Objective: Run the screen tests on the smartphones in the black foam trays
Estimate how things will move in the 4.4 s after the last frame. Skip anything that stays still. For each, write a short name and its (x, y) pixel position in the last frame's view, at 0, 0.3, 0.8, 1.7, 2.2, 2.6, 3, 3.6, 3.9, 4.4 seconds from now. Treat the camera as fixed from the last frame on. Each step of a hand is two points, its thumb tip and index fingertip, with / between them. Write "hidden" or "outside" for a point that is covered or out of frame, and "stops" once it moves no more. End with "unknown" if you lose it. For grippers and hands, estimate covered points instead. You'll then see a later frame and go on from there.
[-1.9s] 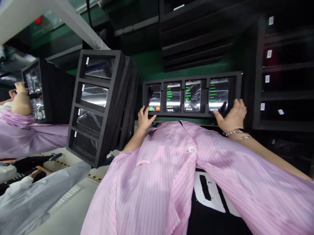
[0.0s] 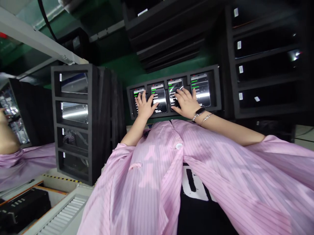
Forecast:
left hand: (158, 103)/(154, 95) (150, 103)/(142, 94) (142, 106)/(134, 100) (143, 79)/(142, 81) (160, 77)/(160, 78) (146, 81)/(146, 78) (138, 103)/(131, 98) (140, 103)/(132, 99) (142, 105)/(133, 100) (142, 105)/(137, 101)
right hand: (172, 106)/(173, 94) (176, 105)/(179, 94) (190, 103)/(194, 92) (166, 75)/(170, 77) (165, 76)/(168, 81) (187, 72)/(181, 70) (196, 99)/(198, 88) (176, 106)/(175, 97) (163, 109)/(160, 101) (177, 104)/(179, 94)

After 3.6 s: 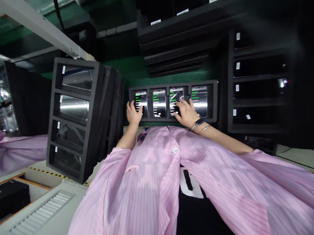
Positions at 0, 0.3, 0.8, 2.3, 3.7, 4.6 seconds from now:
left hand: (141, 105)/(133, 101) (142, 107)/(134, 102) (142, 107)/(138, 103) (130, 117)/(125, 110) (156, 117)/(153, 107) (140, 113)/(133, 104)
right hand: (176, 113)/(175, 104) (163, 115)/(161, 106) (177, 111)/(179, 102) (215, 116)/(230, 107) (175, 116)/(174, 109) (194, 119)/(195, 112)

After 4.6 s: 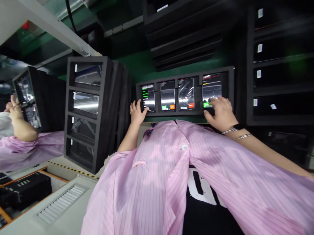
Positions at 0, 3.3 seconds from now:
black foam tray with four smartphones: (182, 94) outside
left hand: (147, 108)/(140, 99) (245, 2)/outside
right hand: (205, 111)/(206, 104) outside

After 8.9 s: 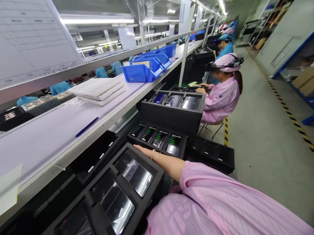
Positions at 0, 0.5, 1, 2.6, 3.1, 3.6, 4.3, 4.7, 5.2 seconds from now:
stack of black foam phone trays: (101, 212) (116, 195) (121, 205) (131, 202) stops
right hand: (133, 142)/(133, 152) (142, 129)/(143, 132) (148, 168)/(144, 148) (144, 199)/(136, 181) (146, 205)/(137, 185) (147, 203)/(139, 184) (149, 203)/(140, 182) (157, 207)/(149, 184) (154, 196)/(148, 182)

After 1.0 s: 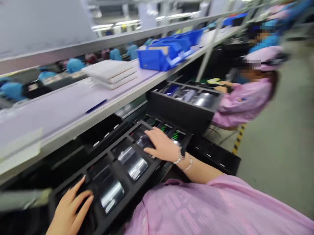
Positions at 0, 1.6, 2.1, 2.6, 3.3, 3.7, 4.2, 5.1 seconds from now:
stack of black foam phone trays: (115, 175) (124, 175) stops
right hand: (144, 152)/(144, 134) (136, 176)/(132, 161) (137, 180)/(132, 164) (138, 179)/(134, 163) (139, 179)/(135, 162) (145, 183)/(143, 165) (145, 175)/(142, 164) (135, 177)/(129, 163)

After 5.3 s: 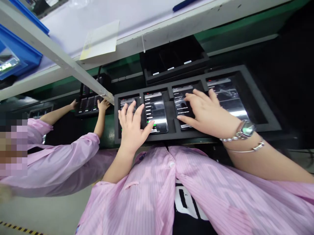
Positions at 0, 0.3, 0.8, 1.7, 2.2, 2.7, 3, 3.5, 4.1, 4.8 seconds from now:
left hand: (153, 121)/(144, 105) (148, 120)/(140, 104) (152, 132)/(147, 119) (128, 115)/(106, 87) (134, 136)/(118, 116) (133, 130)/(123, 116) (134, 128)/(123, 114) (150, 130)/(139, 110) (156, 124)/(144, 103) (127, 101)/(121, 99)
right hand: (180, 116)/(181, 100) (197, 119)/(199, 104) (206, 134)/(204, 119) unknown

